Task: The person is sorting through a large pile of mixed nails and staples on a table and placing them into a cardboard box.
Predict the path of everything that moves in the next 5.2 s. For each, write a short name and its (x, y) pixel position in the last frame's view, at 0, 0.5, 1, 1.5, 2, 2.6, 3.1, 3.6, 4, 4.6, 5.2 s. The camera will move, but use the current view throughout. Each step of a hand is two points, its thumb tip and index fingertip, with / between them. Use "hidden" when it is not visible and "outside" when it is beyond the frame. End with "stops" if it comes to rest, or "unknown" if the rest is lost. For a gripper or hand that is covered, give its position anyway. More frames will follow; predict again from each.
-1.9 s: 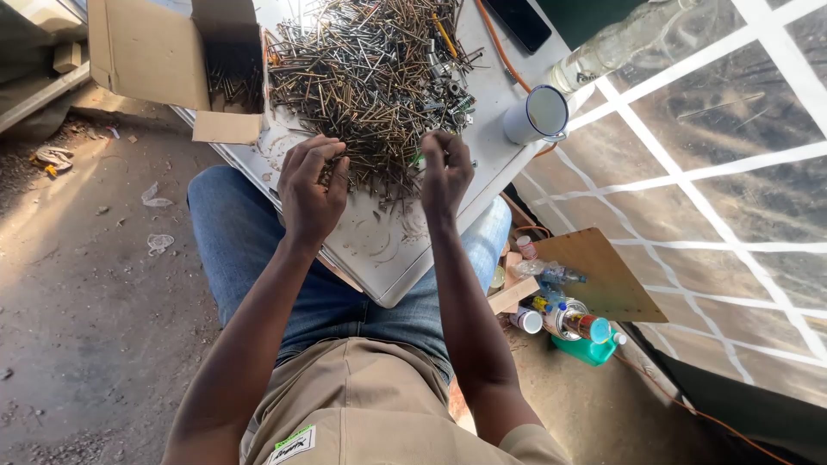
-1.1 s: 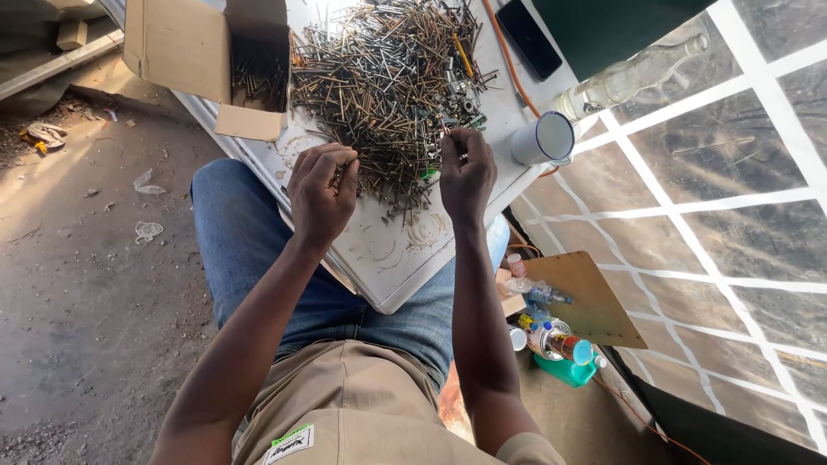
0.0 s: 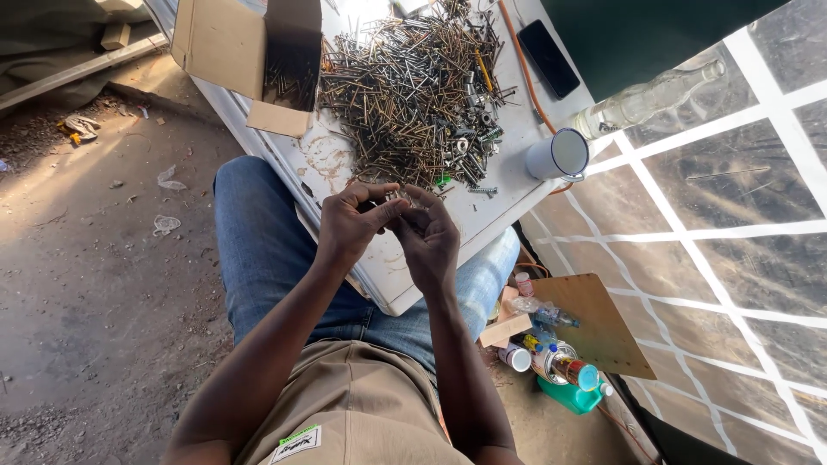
small bunch of nails: (392, 198) (407, 186) (414, 188) (414, 212) (419, 195) (361, 195) (360, 193) (378, 191) (400, 213) (405, 232) (412, 216)
left hand: (405, 201)/(394, 185) (399, 149)/(390, 154) (357, 116)/(357, 124) (411, 205)/(411, 208) (413, 201)/(405, 189) (367, 191)/(373, 190) (366, 189)/(370, 185) (387, 202)/(393, 189) (414, 223)/(411, 207) (418, 238)/(419, 223) (405, 225)/(405, 215)
right hand: (389, 217)/(405, 184) (404, 198)/(401, 200) (410, 201)/(407, 202) (421, 204)/(414, 204) (422, 206)/(409, 209) (463, 68)/(466, 53) (442, 100)/(440, 108) (390, 211)/(383, 207) (397, 224)/(387, 227) (403, 236)/(391, 235) (409, 229)/(394, 227)

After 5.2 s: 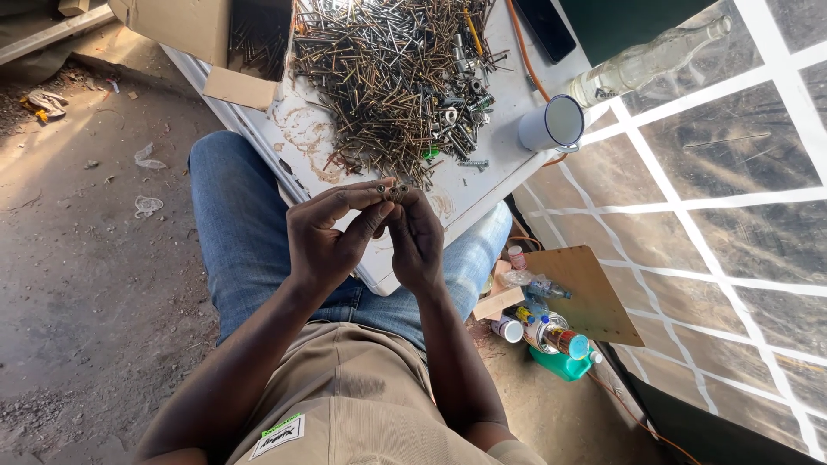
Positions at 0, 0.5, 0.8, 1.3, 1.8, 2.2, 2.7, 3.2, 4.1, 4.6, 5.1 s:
small bunch of nails: (394, 191) (476, 203) (446, 199) (358, 199) (356, 192) outside hidden hidden hidden hidden hidden
single nail: hidden (236, 146) (186, 193) hidden hidden hidden hidden hidden hidden hidden hidden
handful of rusty nails: hidden hidden hidden hidden hidden hidden hidden hidden (359, 150) (351, 193) (344, 191)
left hand: (387, 201)/(386, 191) (252, 156)/(256, 159) (195, 193)/(194, 196) (255, 176)/(255, 177) (366, 196)/(363, 201) (256, 14)/(243, 16) (418, 138)/(420, 130) (382, 130)/(387, 127) (361, 153)/(369, 136) (355, 200)/(365, 192) (353, 191)/(362, 179)
right hand: (392, 206)/(377, 204) (467, 216)/(454, 212) (449, 207)/(438, 202) (360, 217)/(346, 217) (355, 227)/(351, 207) (360, 231)/(353, 226) (367, 214)/(362, 217) (357, 217)/(355, 223) (430, 207)/(433, 204) (390, 151)/(393, 132) (426, 134)/(421, 131)

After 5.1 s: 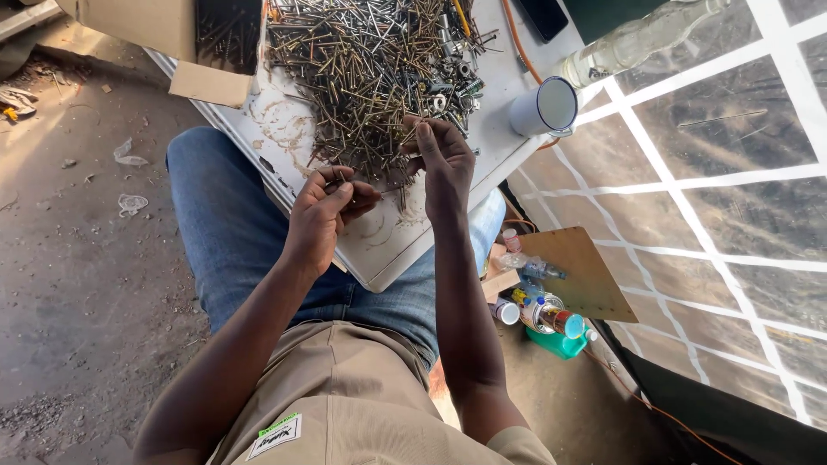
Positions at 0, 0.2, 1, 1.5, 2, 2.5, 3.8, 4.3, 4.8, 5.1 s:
handful of rusty nails: (337, 186) (335, 183) (342, 180) (339, 177) (321, 195) (314, 193) (310, 198) (320, 196) (316, 201) (320, 195)
left hand: (346, 186)/(355, 173) (344, 180)/(353, 171) (337, 181)/(345, 163) (339, 182)/(344, 161) (304, 179)/(324, 172) (279, 177)/(317, 167) (295, 180)/(317, 171) (290, 171)/(326, 166) (288, 174)/(323, 172) (289, 169)/(324, 157)
right hand: (422, 124)/(415, 121) (421, 131)/(414, 131) (360, 165)/(354, 155) (401, 140)/(393, 119) (343, 175)/(350, 168) (358, 166)/(359, 159) (357, 126)/(360, 111) (329, 184)/(333, 166) (360, 139)/(362, 133) (342, 179)/(341, 171)

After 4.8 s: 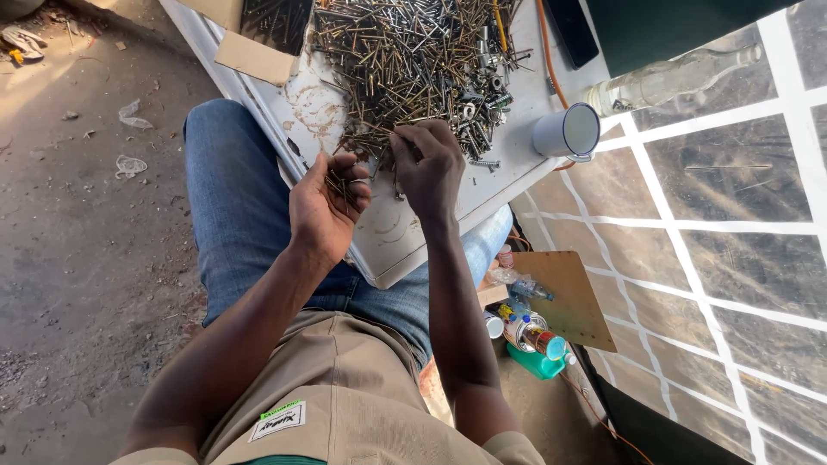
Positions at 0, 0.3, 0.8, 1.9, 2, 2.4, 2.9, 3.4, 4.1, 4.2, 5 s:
left hand: (316, 158)/(351, 161) (319, 153)/(355, 147) (326, 150)/(354, 163) (320, 149)/(355, 156) (322, 150)/(358, 149) (320, 150)/(359, 147) (309, 147)/(338, 181) (307, 147)/(328, 195) (312, 148)/(351, 165) (307, 144)/(348, 164) (317, 148)/(360, 162)
right hand: (394, 134)/(397, 129) (374, 171)/(375, 163) (357, 205)/(364, 202) (399, 156)/(400, 152) (387, 162)/(390, 157) (368, 177)/(370, 168) (379, 188)/(396, 187) (399, 191)/(403, 190) (384, 162)/(405, 156) (400, 148)/(406, 147) (431, 146)/(432, 145)

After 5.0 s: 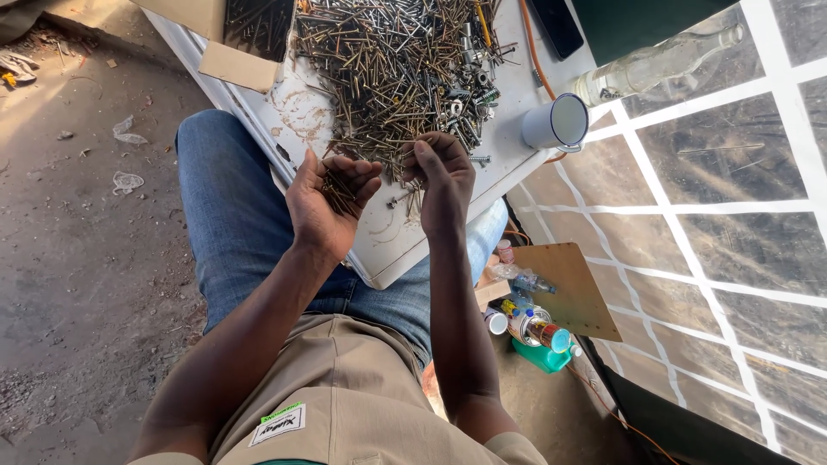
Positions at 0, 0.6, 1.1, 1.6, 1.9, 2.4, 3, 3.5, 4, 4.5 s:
handful of rusty nails: (339, 194) (340, 190) (345, 182) (331, 188) (325, 195) (320, 190) (323, 188) (302, 180) (278, 177) (306, 182)
left hand: (304, 151)/(348, 162) (312, 152)/(348, 158) (322, 155)/(356, 162) (296, 141)/(327, 166) (295, 144)/(317, 186) (286, 144)/(316, 172) (282, 145)/(319, 168) (257, 140)/(297, 163) (228, 131)/(269, 158) (267, 139)/(303, 165)
right hand: (417, 143)/(418, 142) (356, 175)/(355, 171) (341, 196)/(362, 192) (367, 193)/(367, 193) (399, 164)/(403, 161) (380, 172)/(383, 169) (383, 178)/(389, 175) (363, 188)/(365, 181) (335, 222)/(336, 214) (364, 184)/(372, 186)

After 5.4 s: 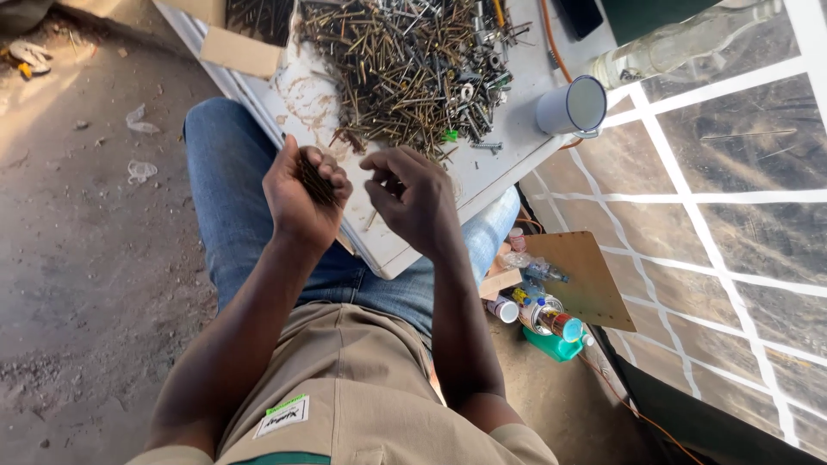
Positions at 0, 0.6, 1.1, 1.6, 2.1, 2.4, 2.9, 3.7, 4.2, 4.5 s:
handful of rusty nails: (317, 182) (329, 182) (342, 186) (331, 184) (341, 186) (321, 189) (320, 179) (349, 191) stops
left hand: (287, 137)/(317, 163) (303, 136)/(329, 165) (313, 146)/(348, 157) (319, 147)/(333, 161) (325, 149)/(353, 162) (299, 140)/(322, 174) (294, 139)/(325, 161) (323, 137)/(349, 171) (320, 134)/(340, 174) (335, 133)/(352, 165)
right hand: (371, 184)/(364, 164) (398, 220)/(383, 200) (367, 184)/(360, 180) (405, 173)/(397, 167) (350, 191)/(354, 186) (365, 155)/(376, 144) (382, 159)/(385, 160) (384, 178)/(385, 177) (365, 205)/(363, 202) (364, 201)/(368, 198)

